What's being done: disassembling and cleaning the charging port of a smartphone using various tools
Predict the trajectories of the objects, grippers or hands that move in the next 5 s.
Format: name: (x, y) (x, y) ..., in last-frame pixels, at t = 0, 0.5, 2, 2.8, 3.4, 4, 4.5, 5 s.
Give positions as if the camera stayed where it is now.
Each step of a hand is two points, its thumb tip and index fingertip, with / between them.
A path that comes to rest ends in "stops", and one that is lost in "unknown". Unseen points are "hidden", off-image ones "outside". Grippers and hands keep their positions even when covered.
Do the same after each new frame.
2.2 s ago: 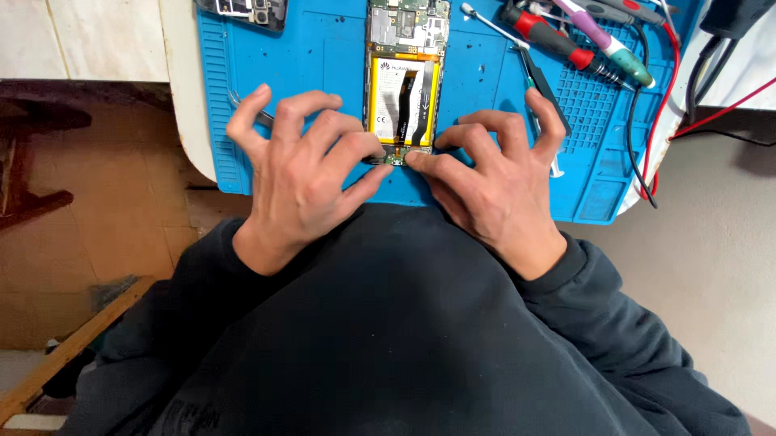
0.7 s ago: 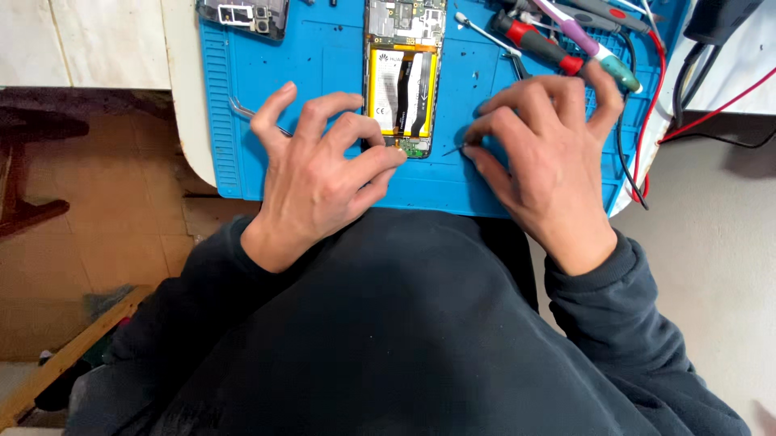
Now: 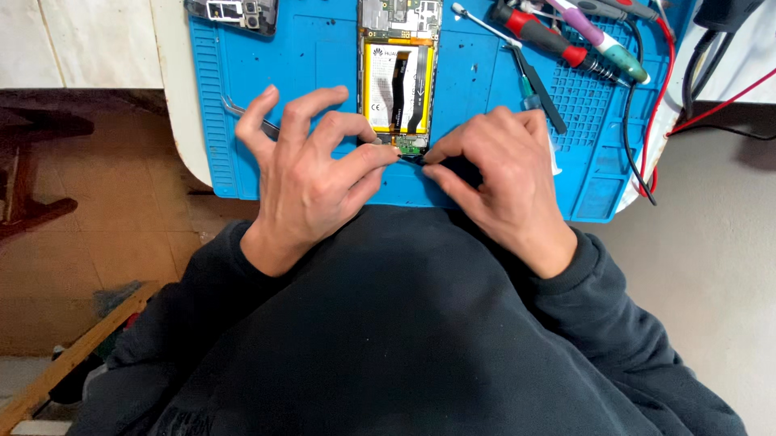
flat metal charging port cover plate: (412, 159) (417, 157) (397, 165) (398, 156) (403, 151) stops
left hand: (380, 146)/(385, 156) (384, 146)/(385, 153) (393, 159)/(380, 150) (380, 144)/(368, 162) (376, 140)/(371, 159) (385, 142)/(371, 164) stops
right hand: (424, 164)/(431, 160) (415, 172)/(426, 142) (399, 171)/(423, 162) (407, 162)/(427, 154) (399, 171)/(432, 139) (405, 164)/(435, 148) (407, 165)/(436, 141) (418, 156)/(431, 145)

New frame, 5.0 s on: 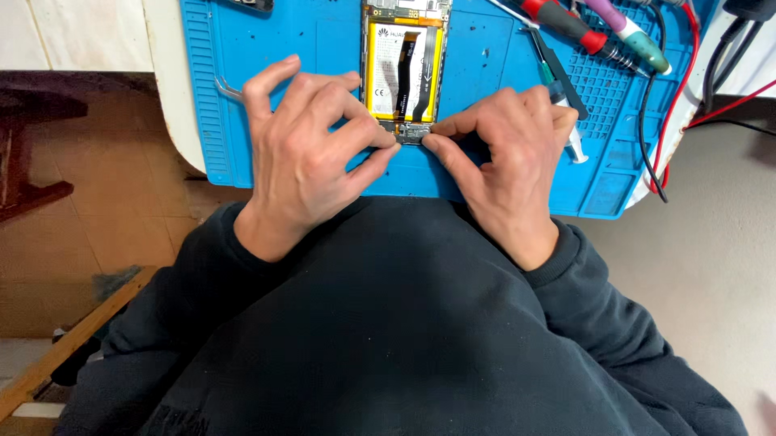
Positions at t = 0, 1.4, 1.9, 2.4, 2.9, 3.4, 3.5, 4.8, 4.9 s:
left hand: (390, 121)/(375, 144) (384, 118)/(419, 129) (392, 122)/(395, 128) (382, 123)/(373, 113) (392, 125)/(371, 139) (395, 130)/(379, 130) (401, 125)/(377, 128) (369, 114)/(370, 86) (375, 114)/(368, 85)
right hand: (426, 140)/(441, 128) (423, 130)/(444, 132) (429, 147)/(445, 128) (419, 154)/(447, 125) (415, 152)/(448, 127) (419, 145)/(440, 141) (420, 146)/(435, 131) (418, 137)/(431, 128) (419, 139)/(430, 125)

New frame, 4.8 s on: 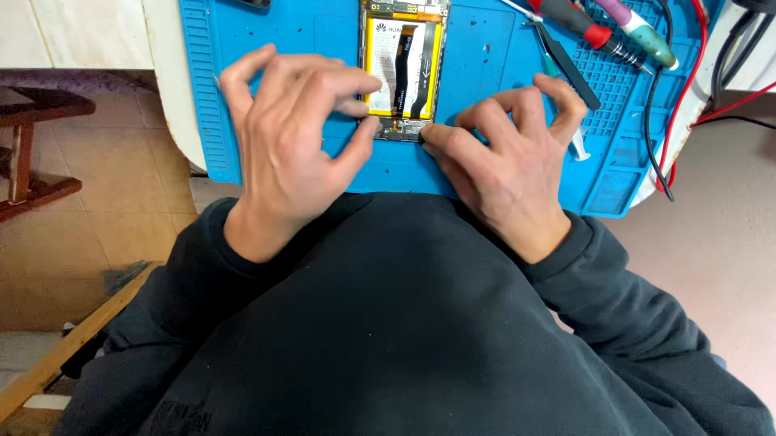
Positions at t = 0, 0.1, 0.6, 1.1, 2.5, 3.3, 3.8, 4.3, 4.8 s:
opened smartphone with exposed battery: (401, 46) (401, 46) (401, 45) (401, 44) (417, 62) (423, 71) (423, 71) (407, 69) (409, 69)
flat metal charging port cover plate: (410, 130) (409, 130) (407, 128) (410, 126) hidden (421, 149) (421, 151) (415, 147) (413, 147)
left hand: (368, 111)/(369, 83) (374, 112)/(367, 82) (389, 123)/(378, 77) (396, 118)/(369, 54) (412, 135)/(391, 60) (409, 158)/(399, 53) (406, 163)/(383, 37) (398, 151)/(362, 24) (399, 147)/(376, 80)
right hand: (418, 135)/(432, 125) (420, 137)/(430, 123) (418, 131)/(416, 132) (410, 148)/(413, 122) (424, 146)/(437, 133) (417, 161)/(463, 79) (414, 165)/(454, 76) (413, 154)/(438, 67) (412, 150)/(439, 71)

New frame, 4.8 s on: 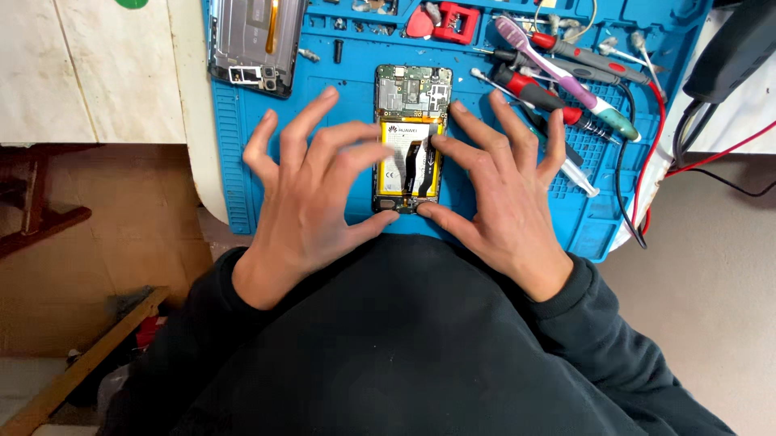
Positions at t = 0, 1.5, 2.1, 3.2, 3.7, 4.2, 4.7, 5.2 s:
left hand: (404, 202)/(383, 151) (427, 130)/(409, 119) (414, 126)/(408, 117) (416, 132)/(408, 114) (401, 151)/(410, 112) (394, 175)/(413, 114) (396, 163)/(405, 115) (398, 160)/(396, 110)
right hand: (416, 209)/(437, 138) (417, 208)/(434, 163) (418, 209)/(434, 165) (417, 209)/(435, 168) (415, 210)/(433, 167) (417, 213)/(437, 162) stops

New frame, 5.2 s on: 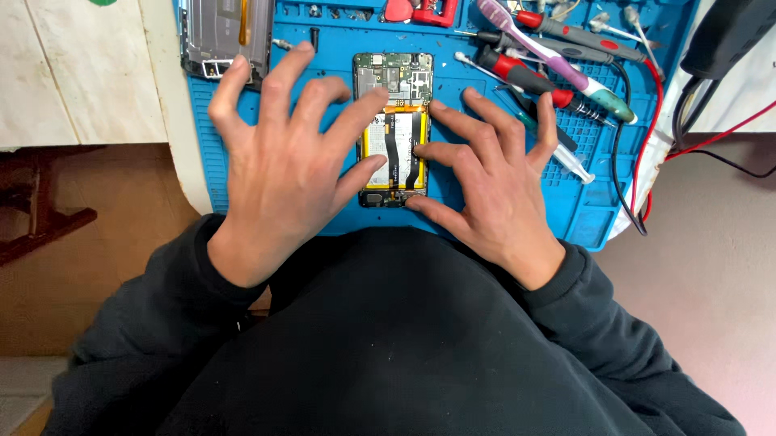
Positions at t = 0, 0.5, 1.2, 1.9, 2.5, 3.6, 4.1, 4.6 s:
opened smartphone with exposed battery: (393, 128) (393, 128) (392, 132) (390, 129) (389, 127) (384, 122) (378, 113) (380, 116)
flat metal charging port cover plate: (410, 196) (409, 196) (404, 199) (403, 199) (403, 196) (399, 190) (393, 181) (395, 185)
left hand: (381, 150)/(374, 97) (378, 152)/(386, 105) (380, 162)/(384, 104) (386, 196)/(358, 118) (387, 191)/(380, 198) (383, 187)/(380, 195) (373, 178)/(375, 191) (368, 182)/(382, 191)
right hand: (403, 205)/(422, 148) (399, 205)/(418, 148) (402, 208)/(420, 151) (403, 218)/(420, 151) (403, 214)/(420, 147) (395, 201)/(414, 139) (385, 190)/(407, 137) (387, 191)/(406, 138)

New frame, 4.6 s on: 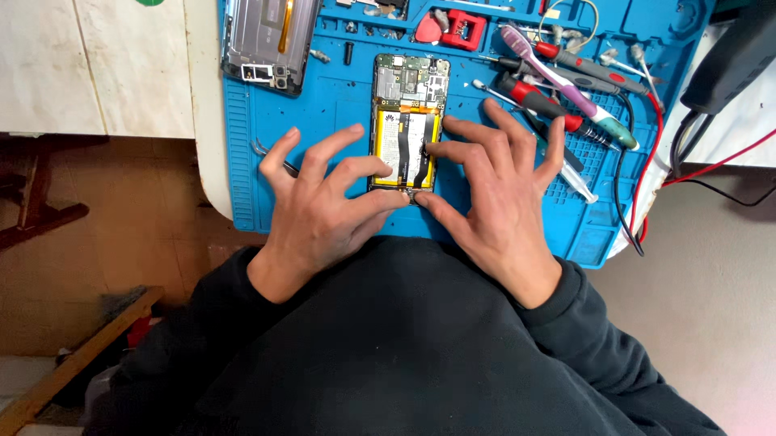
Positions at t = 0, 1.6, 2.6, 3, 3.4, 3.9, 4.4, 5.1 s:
small metal bracket with dark pads: (280, 79) (280, 79) (280, 79) (280, 79) (284, 84) (407, 147) (411, 160) (459, 170)
left hand: (391, 189)/(404, 198) (413, 153)/(439, 118) (375, 150)/(353, 131) (291, 93)/(268, 57) (287, 86)/(269, 82) (398, 149)/(388, 138) (402, 159)/(404, 103) (395, 214)/(397, 59)
right hand: (413, 197)/(432, 149) (523, 160)/(556, 154) (429, 225)/(442, 213) (423, 192)/(484, 153) (410, 186)/(439, 137) (414, 156)/(427, 138) (403, 174)/(414, 146) (452, 184)/(468, 158)

